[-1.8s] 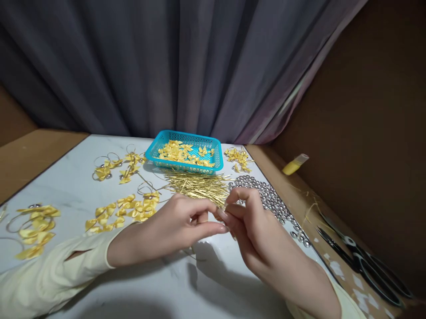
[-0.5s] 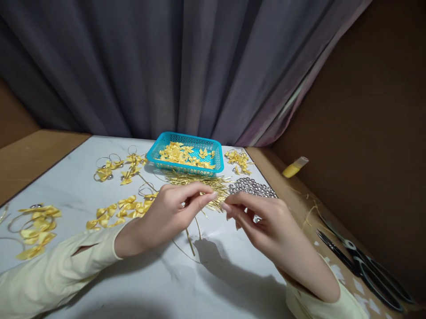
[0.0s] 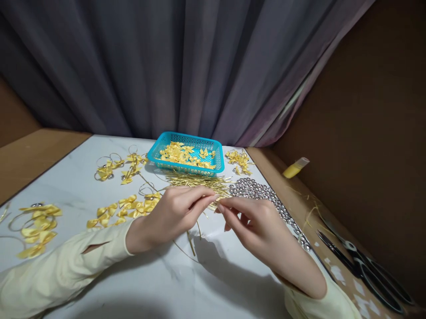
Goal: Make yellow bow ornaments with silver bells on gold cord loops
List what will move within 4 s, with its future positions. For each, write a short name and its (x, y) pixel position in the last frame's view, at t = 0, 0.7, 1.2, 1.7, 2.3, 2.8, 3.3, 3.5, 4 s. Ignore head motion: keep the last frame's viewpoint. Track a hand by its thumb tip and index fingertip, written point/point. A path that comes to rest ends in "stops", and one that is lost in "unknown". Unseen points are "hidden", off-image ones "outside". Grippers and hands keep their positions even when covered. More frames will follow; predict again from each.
thin gold cord piece: (216, 202) (218, 198) (221, 194) (216, 198) (222, 200) (224, 203) (222, 205) stops
left hand: (213, 197)/(216, 200) (213, 200)/(215, 203) (218, 194)/(219, 206) (220, 198)/(211, 209) (221, 196)/(219, 208) (219, 211)/(218, 198) (214, 211)/(224, 202) (213, 212)/(222, 204) (213, 211)/(220, 206)
right hand: (224, 206)/(220, 220) (222, 202)/(209, 202) (229, 204)/(219, 196) (232, 214)/(214, 211) (234, 212)/(221, 213) (233, 212)/(223, 210) (232, 213)/(222, 213) (232, 213)/(222, 213) (230, 215)/(221, 216)

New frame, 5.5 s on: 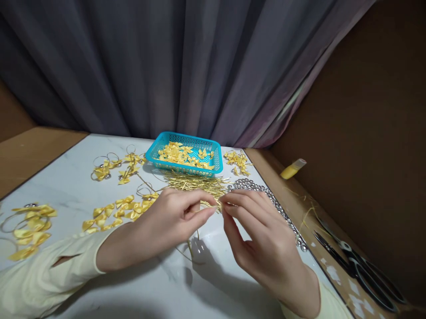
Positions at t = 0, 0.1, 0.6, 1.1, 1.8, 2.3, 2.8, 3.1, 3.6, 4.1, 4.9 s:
thin gold cord piece: (218, 204) (221, 203) (215, 203) (201, 175) (205, 178) (208, 228) (208, 236) (213, 221) (211, 228) (214, 226) (213, 217)
left hand: (210, 207)/(215, 209) (211, 206)/(217, 211) (217, 201)/(214, 216) (198, 172)/(200, 176) (204, 175)/(207, 183) (210, 226)/(199, 239) (210, 237)/(207, 250) (214, 219)/(220, 226) (209, 232)/(218, 240) (213, 227)/(213, 235) (211, 216)/(211, 224)
right hand: (230, 213)/(220, 217) (232, 209)/(224, 215) (209, 229)/(212, 181) (178, 237)/(176, 247) (181, 221)/(187, 244) (203, 253)/(207, 206) (215, 235)/(215, 252) (214, 224)/(219, 247) (219, 234)/(218, 244) (214, 222)/(213, 234) (215, 220)/(213, 222)

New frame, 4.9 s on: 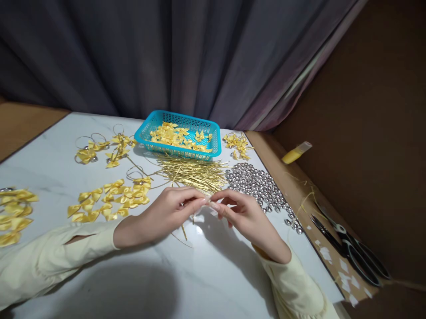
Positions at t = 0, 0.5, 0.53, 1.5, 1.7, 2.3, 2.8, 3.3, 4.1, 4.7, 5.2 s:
left hand: (205, 200)/(206, 209) (200, 203)/(203, 210) (199, 203)/(203, 209) (201, 198)/(198, 210) (202, 198)/(193, 214) (200, 192)/(195, 213) (200, 208)/(207, 199) (199, 209)/(207, 201) (200, 204)/(203, 206) (205, 204)/(204, 209) (206, 205)/(203, 210)
right hand: (210, 205)/(208, 206) (206, 206)/(207, 218) (206, 206)/(207, 218) (215, 208)/(205, 200) (215, 211)/(205, 205) (219, 211)/(206, 207) (216, 211)/(205, 207) (215, 211)/(203, 207) (213, 208)/(204, 204) (216, 208)/(208, 206) (215, 209)/(209, 205)

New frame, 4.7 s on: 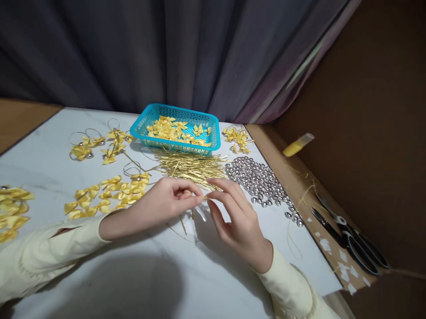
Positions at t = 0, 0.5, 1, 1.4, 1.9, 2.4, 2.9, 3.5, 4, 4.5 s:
left hand: (204, 198)/(202, 203) (205, 200)/(202, 205) (201, 200)/(200, 205) (202, 199)/(202, 205) (204, 195)/(209, 197) (203, 196)/(208, 199) (206, 196)/(209, 198) (206, 202)/(205, 201) (204, 198)/(209, 203) (203, 200)/(210, 202)

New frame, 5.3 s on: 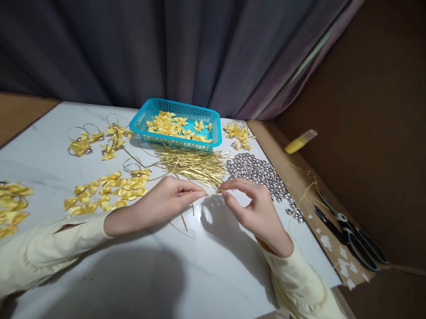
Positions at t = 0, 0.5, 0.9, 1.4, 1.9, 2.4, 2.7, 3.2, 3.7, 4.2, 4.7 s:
thin gold cord piece: (214, 193) (209, 193) (212, 198) (211, 198) (209, 202) (217, 190) (221, 188) (212, 191) (203, 199) (203, 199) (201, 211)
left hand: (204, 194)/(208, 201) (206, 192)/(210, 200) (203, 189)/(205, 197) (205, 189)/(205, 197) (201, 191)/(200, 200) (206, 190)/(208, 207) (199, 209)/(204, 215) (193, 218)/(198, 205) (204, 202)/(200, 211) (204, 201)/(196, 212) (200, 211)/(189, 224)
right hand: (225, 192)/(219, 196) (216, 199)/(212, 196) (217, 197)/(216, 206) (215, 199)/(212, 191) (214, 201)/(208, 207) (224, 190)/(218, 194) (226, 187)/(221, 193) (219, 194)/(214, 196) (211, 205)/(201, 204) (209, 206)/(202, 197) (204, 209)/(206, 218)

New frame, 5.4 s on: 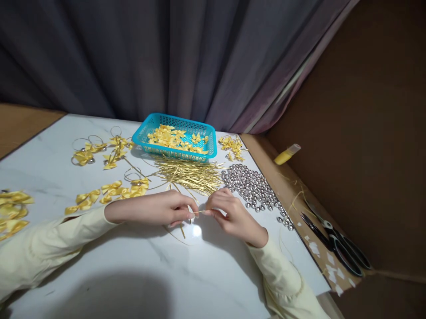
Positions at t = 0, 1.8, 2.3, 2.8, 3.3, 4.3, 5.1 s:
thin gold cord piece: (200, 212) (199, 230) (198, 238) (197, 235) stops
small black thread snips: (318, 232) (329, 228) (210, 263) (210, 247) (208, 246) (211, 246) (232, 258)
left hand: (195, 216)/(193, 226) (202, 229)/(197, 237) (200, 235)/(197, 244) (196, 237)/(199, 246) (195, 236)/(196, 248) (195, 236)/(197, 247) (194, 231)/(199, 240)
right hand: (205, 210)/(208, 218) (331, 238)/(329, 230) (220, 272)/(196, 271) (210, 253)/(201, 253) (207, 251)/(198, 251) (212, 248)/(203, 261) (231, 250)/(215, 249)

